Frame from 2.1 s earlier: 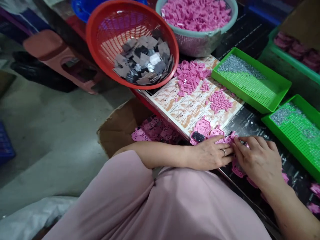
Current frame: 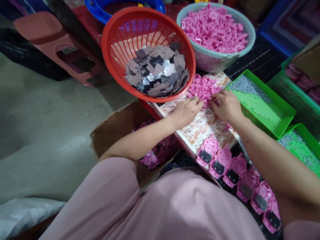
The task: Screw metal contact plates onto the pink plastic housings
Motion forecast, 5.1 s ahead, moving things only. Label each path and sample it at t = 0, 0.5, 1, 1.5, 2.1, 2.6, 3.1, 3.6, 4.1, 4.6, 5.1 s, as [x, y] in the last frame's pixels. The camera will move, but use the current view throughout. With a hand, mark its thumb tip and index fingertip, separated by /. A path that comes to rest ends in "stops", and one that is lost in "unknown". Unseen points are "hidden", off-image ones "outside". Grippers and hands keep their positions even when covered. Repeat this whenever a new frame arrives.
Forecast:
small pink plastic piece: [210, 100] [234, 97] [239, 144] [258, 147] [241, 156] [227, 150] [225, 151] hidden hidden hidden hidden
small pink plastic piece: hidden hidden hidden hidden hidden hidden hidden hidden [225, 147] [215, 158] [212, 140]
left hand: [196, 107]/[199, 106] [200, 110]/[201, 108] [233, 141]/[234, 141] [242, 146]/[244, 146] [242, 157]/[232, 162] [224, 167]/[224, 165] [222, 171]/[223, 170] [237, 153]/[238, 141] [230, 154]/[227, 150] [219, 156]/[222, 132] [206, 169]/[210, 159]
right hand: [211, 101]/[211, 98] [230, 102]/[229, 98] [243, 145]/[240, 143] [253, 153]/[253, 141] [245, 164]/[243, 160] [230, 155]/[230, 151] [226, 157]/[228, 152] [231, 168]/[230, 155] [226, 155]/[230, 152] [221, 163]/[217, 158] [215, 145]/[215, 142]

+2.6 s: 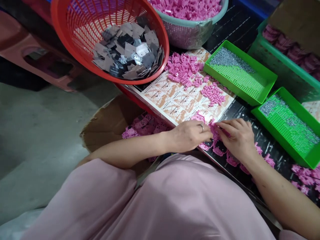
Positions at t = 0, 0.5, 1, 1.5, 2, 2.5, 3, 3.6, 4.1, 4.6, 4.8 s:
green perforated screw tray: [240, 72] [240, 72] [240, 72] [240, 72] [240, 72] [240, 72] [240, 72] [240, 72] [240, 72] [239, 66] [238, 64]
pink housing with black plate: [197, 120] [197, 120] [197, 120] [197, 120] [197, 120] [194, 125] [194, 121] [195, 122] [193, 127] stops
small pink plastic piece: hidden hidden hidden [205, 117] [198, 130] [197, 117] [197, 116] [197, 117] hidden hidden hidden
left hand: [209, 137]/[210, 137] [208, 142]/[210, 142] [216, 120]/[220, 111] [208, 120]/[210, 122] [200, 127]/[204, 106] [193, 144]/[197, 134] [194, 139]/[196, 133] [194, 136]/[196, 133] [194, 105]/[198, 103] [214, 83]/[214, 80] [220, 86]/[215, 85]
right hand: [216, 128]/[215, 124] [213, 130]/[213, 126] [212, 135]/[210, 124] [208, 126]/[210, 121] [204, 133]/[200, 129] [200, 120]/[200, 118] [198, 121]/[201, 121] [199, 121]/[201, 121] [227, 98]/[229, 90] [241, 86]/[242, 84] unknown

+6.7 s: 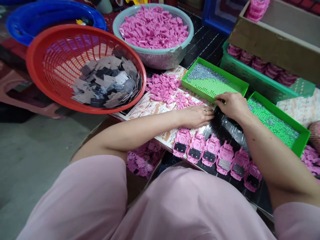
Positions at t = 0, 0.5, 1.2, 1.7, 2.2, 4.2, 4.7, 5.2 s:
green perforated screw tray: [214, 81] [215, 87] [215, 89] [213, 88] [214, 87] [209, 95] stops
grey electric screwdriver: hidden hidden hidden hidden hidden hidden [267, 142] [229, 134]
pink housing with black plate: [182, 143] [182, 143] [182, 143] [182, 143] [182, 143] [182, 143] [182, 147] [183, 151]
left hand: [210, 124]/[213, 120] [189, 96]/[194, 91] [185, 103]/[192, 94] [199, 109]/[202, 107] [215, 112]/[216, 113] [215, 144]/[208, 142] [209, 140]/[203, 137] [197, 139]/[195, 128]
right hand: [217, 101]/[214, 100] [217, 109]/[215, 106] [218, 113]/[216, 110] [222, 110]/[218, 108] [225, 107]/[222, 105] unknown

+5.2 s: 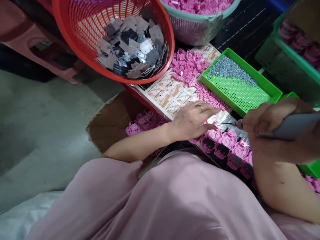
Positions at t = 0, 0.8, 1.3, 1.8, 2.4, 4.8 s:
grey electric screwdriver: [287, 126] [257, 105] [310, 95] outside outside hidden
pink housing with black plate: [197, 138] [201, 126] [202, 126] [203, 126] [199, 126] [204, 124]
left hand: [217, 128]/[216, 116] [208, 134]/[211, 119] [208, 134]/[210, 119] [204, 131]/[208, 118] [202, 130]/[207, 118] [205, 132]/[207, 119]
right hand: outside/[273, 138] [262, 87]/[240, 114] unknown

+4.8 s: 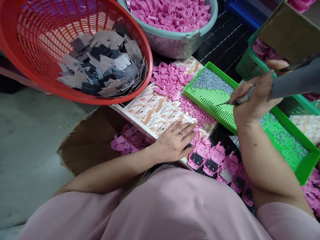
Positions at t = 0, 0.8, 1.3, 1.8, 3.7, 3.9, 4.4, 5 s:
grey electric screwdriver: hidden [297, 91] [284, 87] [294, 88] [294, 121] [287, 91] [283, 90] [296, 121]
pink housing with black plate: [191, 139] hidden hidden hidden [177, 122] stops
left hand: [193, 148]/[195, 133] [204, 152]/[207, 142] [204, 156]/[208, 143] [206, 154]/[209, 141] [206, 152]/[209, 142] [205, 153]/[209, 143] [204, 151]/[208, 142] [204, 150]/[208, 141]

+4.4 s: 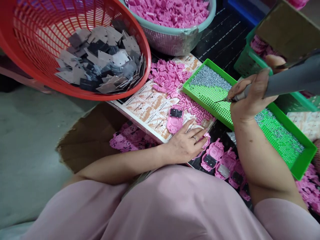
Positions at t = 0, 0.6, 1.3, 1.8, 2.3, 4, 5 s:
grey electric screwdriver: [278, 84] [290, 114] [273, 157] outside [310, 98] [306, 148] hidden
left hand: [202, 147]/[207, 139] [202, 146]/[206, 138] [203, 148]/[206, 139] [217, 166]/[221, 148] [218, 154]/[222, 137] [222, 158]/[222, 140] [227, 147]/[219, 142]
right hand: [264, 70]/[262, 66] [315, 89]/[291, 106] [248, 149]/[257, 133] outside/[305, 122] [301, 84]/[297, 79] [273, 139]/[284, 126] unknown

